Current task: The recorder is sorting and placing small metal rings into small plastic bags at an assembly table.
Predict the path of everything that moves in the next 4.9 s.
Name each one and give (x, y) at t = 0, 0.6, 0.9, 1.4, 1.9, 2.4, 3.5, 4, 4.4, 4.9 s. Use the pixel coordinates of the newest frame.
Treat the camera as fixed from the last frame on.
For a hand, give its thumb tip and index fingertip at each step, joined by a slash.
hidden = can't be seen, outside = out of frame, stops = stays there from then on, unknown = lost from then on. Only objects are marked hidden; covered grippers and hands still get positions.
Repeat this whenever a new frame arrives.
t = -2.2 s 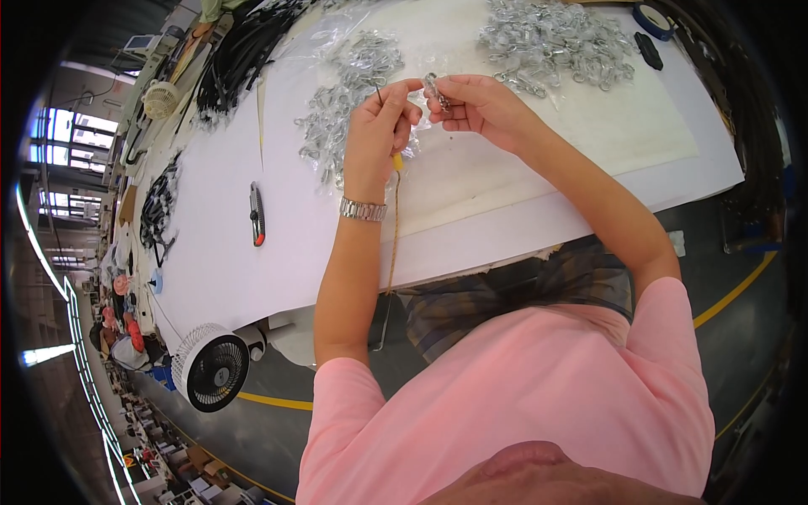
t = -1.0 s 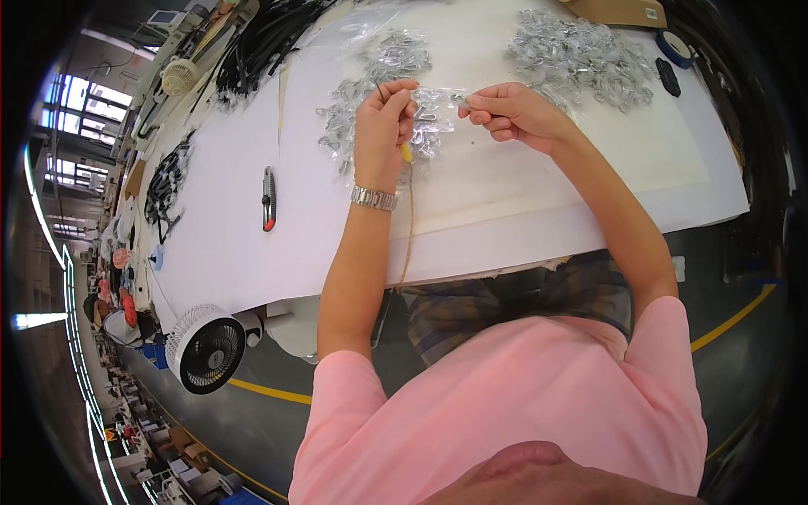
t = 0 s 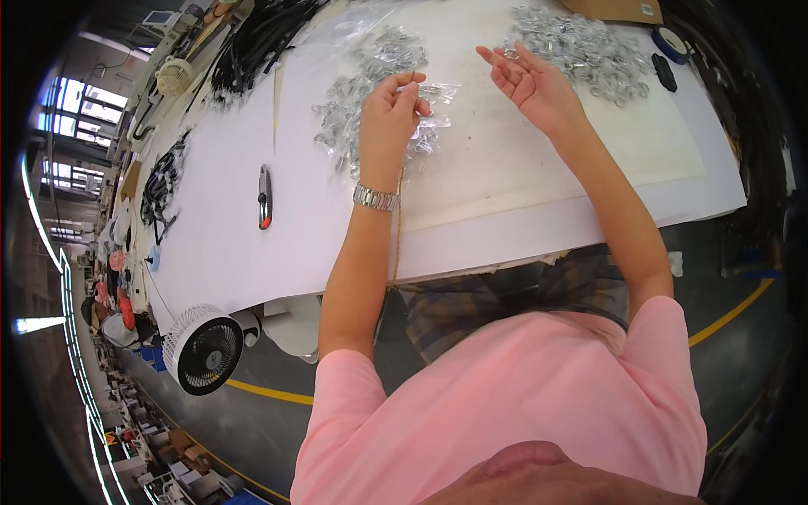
yellow-handled awl with cord: (400, 130) (393, 129) (412, 141) (408, 130) (410, 137) (434, 144) (411, 125) (418, 128) (417, 131) (428, 135)
metal swivel clasp with clear bag: hidden (437, 91) (449, 107) (461, 120) (474, 121) (463, 103) (448, 95) stops
left hand: (420, 86)/(433, 85) (405, 83)/(413, 83) (438, 93)/(447, 105) (451, 98)/(440, 117) (453, 94)/(448, 96) (464, 103)/(468, 114) (437, 87)/(442, 90) (442, 90)/(443, 87) (437, 89)/(428, 81) (446, 92)/(447, 86)
right hand: (508, 44)/(491, 53) (453, 87)/(457, 86) (464, 93)/(456, 100) (459, 115)/(456, 125) (466, 115)/(463, 128) (465, 73)/(437, 90) (477, 77)/(464, 86) (475, 76)/(458, 87) (471, 75)/(449, 86) (472, 79)/(449, 92)

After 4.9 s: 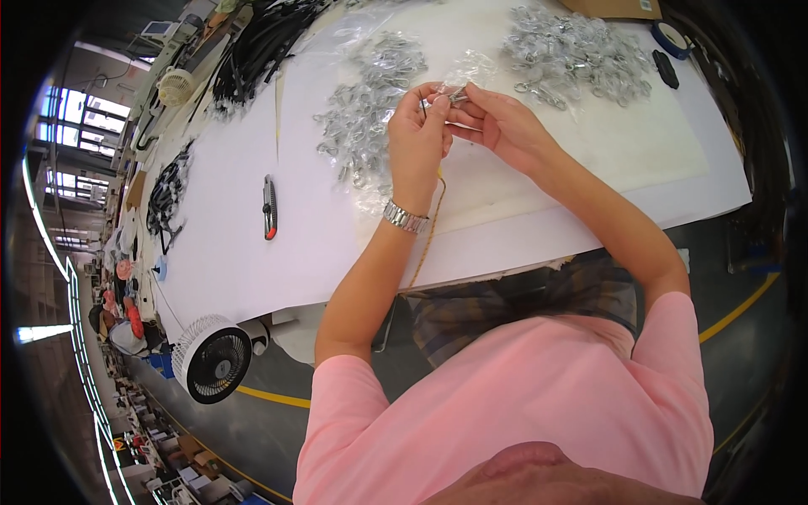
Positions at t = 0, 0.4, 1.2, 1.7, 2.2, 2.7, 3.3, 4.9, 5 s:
yellow-handled awl with cord: (431, 140) (426, 143) (434, 142) (408, 136) (429, 146) (397, 133) (392, 134) (436, 151) (435, 151)
metal swivel clasp with clear bag: (451, 97) (448, 92) (462, 113) (451, 99) (457, 102) hidden hidden hidden hidden
metal swivel clasp with clear bag: hidden hidden hidden hidden hidden hidden (446, 102) (468, 103) (467, 104)
left hand: (447, 96)/(448, 90) (452, 96)/(462, 95) (455, 105)/(454, 108) (434, 102)/(445, 103) (453, 108)/(464, 99) (401, 87)/(414, 83) (404, 86)/(413, 88) (459, 108)/(463, 119) (458, 108)/(463, 119)
right hand: (473, 82)/(450, 95) (463, 92)/(447, 111) (466, 115)/(465, 129) (466, 102)/(467, 120) (468, 105)/(468, 122) (465, 91)/(465, 88) (458, 97)/(460, 102) (472, 72)/(441, 85) (474, 70)/(442, 82)

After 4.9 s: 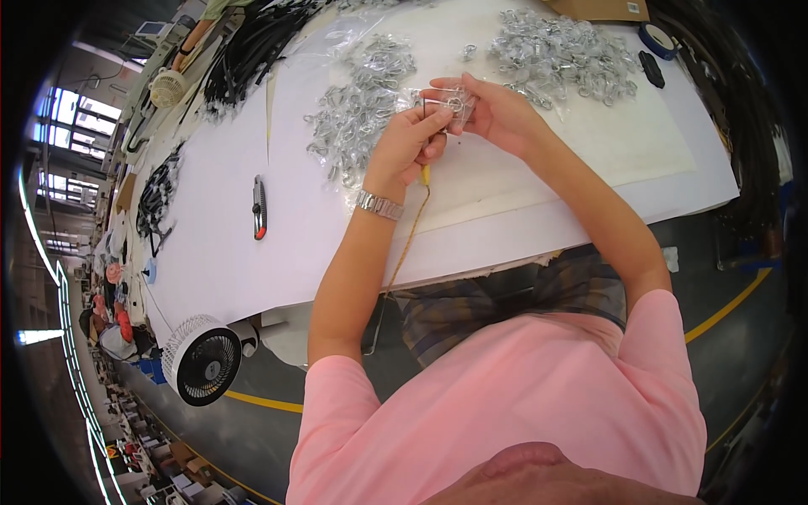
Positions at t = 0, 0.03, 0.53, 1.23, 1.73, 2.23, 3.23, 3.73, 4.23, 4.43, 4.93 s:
yellow-handled awl with cord: (424, 151) (423, 152) (414, 152) (406, 138) (408, 142) (412, 140) (408, 140) (402, 134) (418, 146) (415, 142) (388, 136)
metal swivel clasp with clear bag: (456, 105) (455, 105) (450, 105) (440, 110) (450, 100) (451, 97) (443, 114) (434, 103) (444, 104) (439, 104) hidden
left hand: (447, 110)/(451, 120) (446, 110)/(451, 120) (448, 112)/(450, 120) (432, 98)/(437, 102) (439, 104)/(438, 111) (437, 97)/(439, 112) (434, 106)/(439, 101) (408, 96)/(421, 86) (439, 114)/(455, 113) (437, 108)/(453, 106) (392, 89)/(404, 86)
right hand: (460, 74)/(430, 87) (462, 72)/(431, 84) (468, 77)/(449, 88) (476, 69)/(457, 80) (471, 74)/(449, 82) (453, 87)/(433, 88) (449, 104)/(441, 123) (448, 103)/(443, 118) (454, 103)/(444, 111) (452, 103)/(446, 115) (508, 42)/(493, 44)

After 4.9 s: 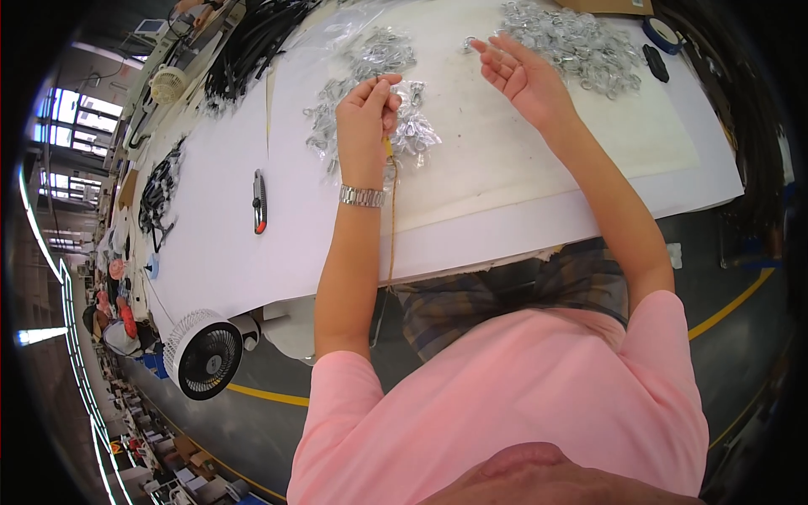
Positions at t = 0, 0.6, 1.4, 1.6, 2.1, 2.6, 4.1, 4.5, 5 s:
yellow-handled awl with cord: (385, 130) (382, 134) (390, 134) (398, 138) (397, 140) (407, 136) (405, 137) (414, 137) (414, 142)
metal swivel clasp with clear bag: hidden (426, 109) (423, 89) (441, 99) (453, 121) (459, 94) (441, 90) (438, 88) (446, 90)
left hand: (388, 84)/(401, 80) (392, 82)/(401, 82) (410, 89)/(416, 98) (425, 96)/(429, 110) (439, 101)/(424, 128) (441, 95)/(443, 105) (423, 89)/(429, 88) (438, 95)/(429, 84) (432, 89)/(440, 84)
right hand: (506, 34)/(490, 37) (442, 92)/(440, 100) (450, 78)/(441, 94) (442, 104)/(445, 113) (448, 103)/(449, 123) (462, 64)/(445, 74) (460, 69)/(447, 81) (458, 75)/(441, 78) (446, 83)/(426, 91)

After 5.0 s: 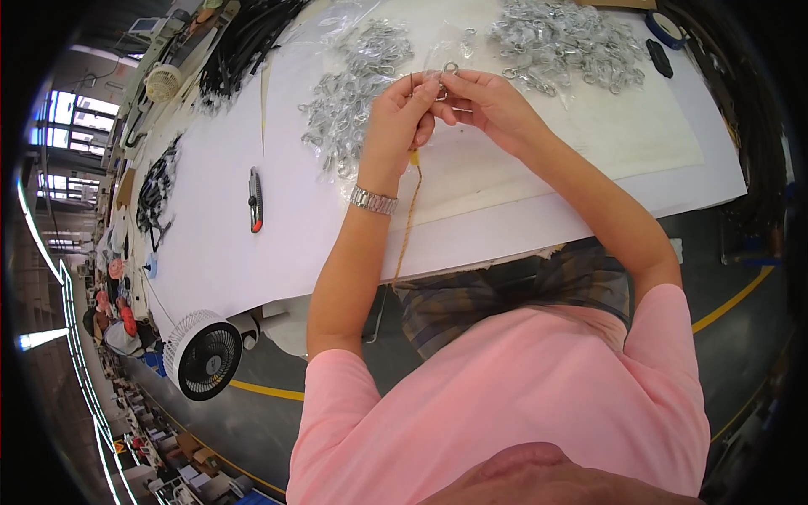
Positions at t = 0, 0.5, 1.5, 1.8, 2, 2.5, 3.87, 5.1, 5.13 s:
yellow-handled awl with cord: (414, 136) (401, 133) (400, 135) (399, 136) (405, 132) (385, 122) (400, 122) (447, 131) (445, 131)
metal swivel clasp with clear bag: (447, 82) (440, 113) (436, 100) (445, 94) (447, 88) hidden hidden hidden hidden
metal swivel clasp with clear bag: hidden hidden hidden hidden hidden hidden (445, 98) (476, 82) (476, 82)
left hand: (433, 81)/(441, 76) (431, 90)/(430, 97) (427, 107)/(446, 95) (434, 107)/(453, 93) (436, 100)/(454, 83) (394, 75)/(409, 74) (430, 85)/(423, 92) (475, 88)/(476, 96) (473, 88)/(475, 97)
right hand: (447, 75)/(426, 84) (440, 99)/(433, 115) (445, 98)/(441, 110) (449, 92)/(443, 103) (454, 85)/(449, 99) (504, 21)/(481, 24) (444, 103)/(443, 111) (483, 73)/(483, 82) (481, 73)/(482, 83)

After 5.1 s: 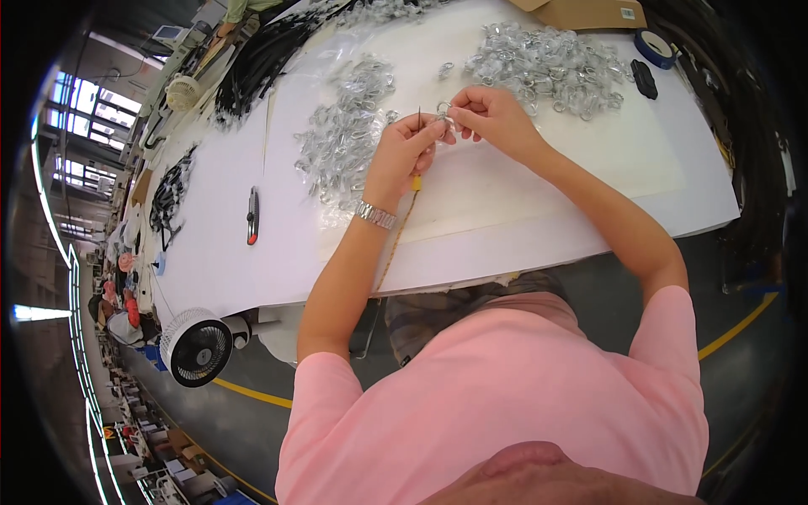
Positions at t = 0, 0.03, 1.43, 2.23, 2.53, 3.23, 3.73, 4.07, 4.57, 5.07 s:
yellow-handled awl with cord: (418, 164) (416, 164) (423, 168) (410, 162) (414, 160) (393, 155) (406, 155) (394, 149) (417, 167) (414, 167)
metal swivel clasp with clear bag: (446, 117) (445, 117) (452, 123) (438, 118) (454, 117) (454, 108) (448, 143) (442, 117) (441, 126) (456, 107)
left hand: (444, 123)/(446, 131) (442, 124)/(445, 131) (449, 130)/(453, 136) (428, 117)/(434, 117) (443, 122)/(442, 130) (420, 110)/(427, 122) (434, 120)/(436, 125) (408, 114)/(423, 109) (435, 131)/(455, 118) (428, 121)/(443, 121)
right hand: (451, 109)/(454, 117) (450, 109)/(453, 117) (459, 100)/(444, 115) (470, 92)/(456, 104) (470, 97)/(451, 105) (460, 99)/(446, 112) (441, 130)/(438, 150) (456, 124)/(453, 132) (461, 132)/(459, 126) (472, 113)/(469, 104)

